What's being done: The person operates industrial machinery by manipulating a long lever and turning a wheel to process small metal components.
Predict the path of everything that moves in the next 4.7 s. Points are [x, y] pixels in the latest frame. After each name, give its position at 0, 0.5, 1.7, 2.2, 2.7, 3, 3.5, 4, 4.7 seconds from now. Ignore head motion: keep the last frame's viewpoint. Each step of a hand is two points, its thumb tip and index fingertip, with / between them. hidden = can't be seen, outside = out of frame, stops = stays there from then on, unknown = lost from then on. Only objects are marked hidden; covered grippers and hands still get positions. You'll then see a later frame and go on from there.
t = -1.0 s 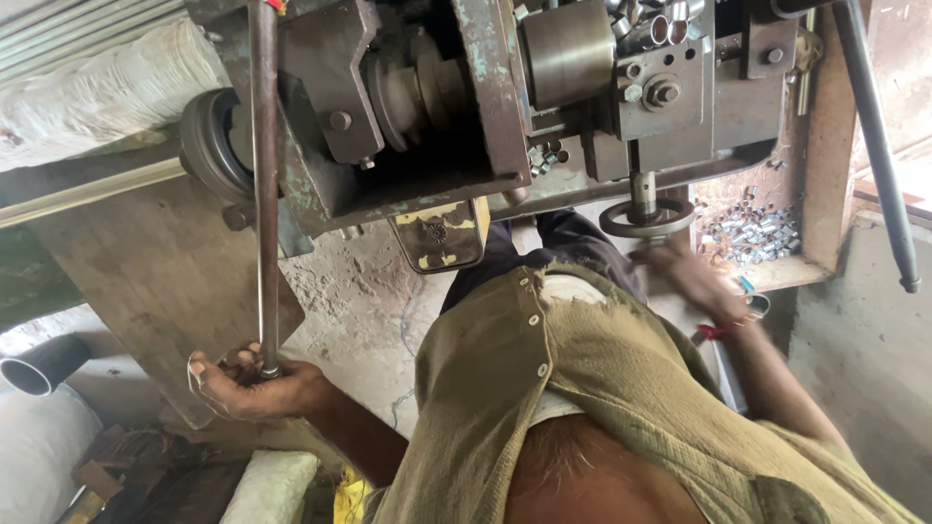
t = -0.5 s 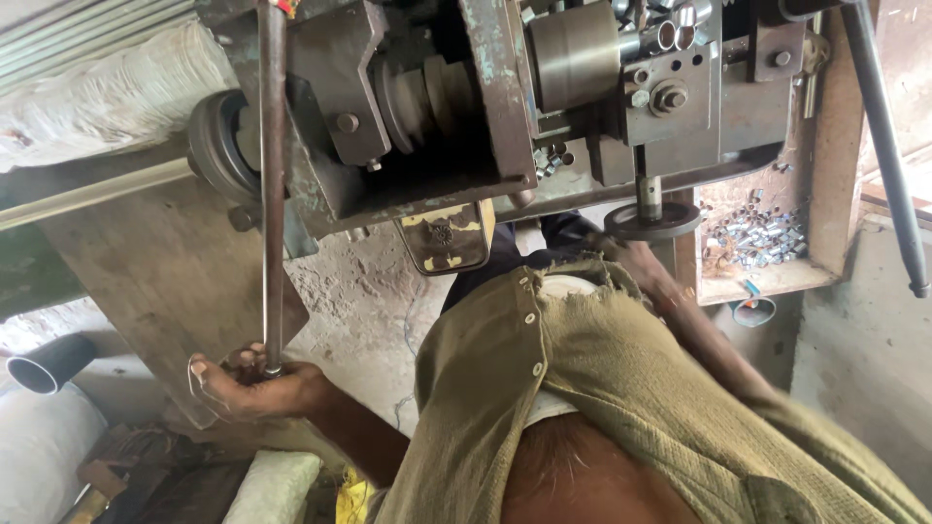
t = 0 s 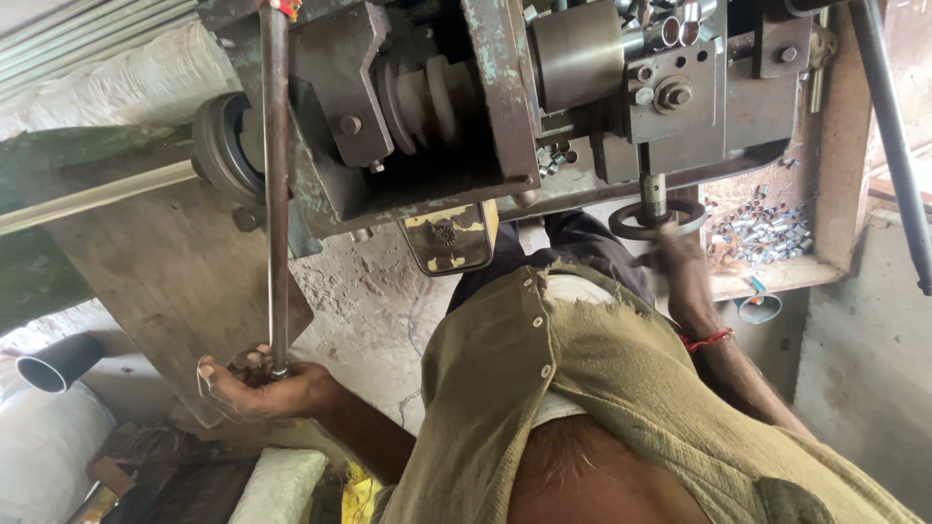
right hand: [659, 230]/[646, 234] [741, 198]/[684, 227] [614, 237]/[609, 235] [660, 245]/[651, 245] [720, 202]/[678, 203] [738, 195]/[684, 216] [723, 204]/[678, 219] [660, 249]/[643, 255] [672, 239]/[660, 233]

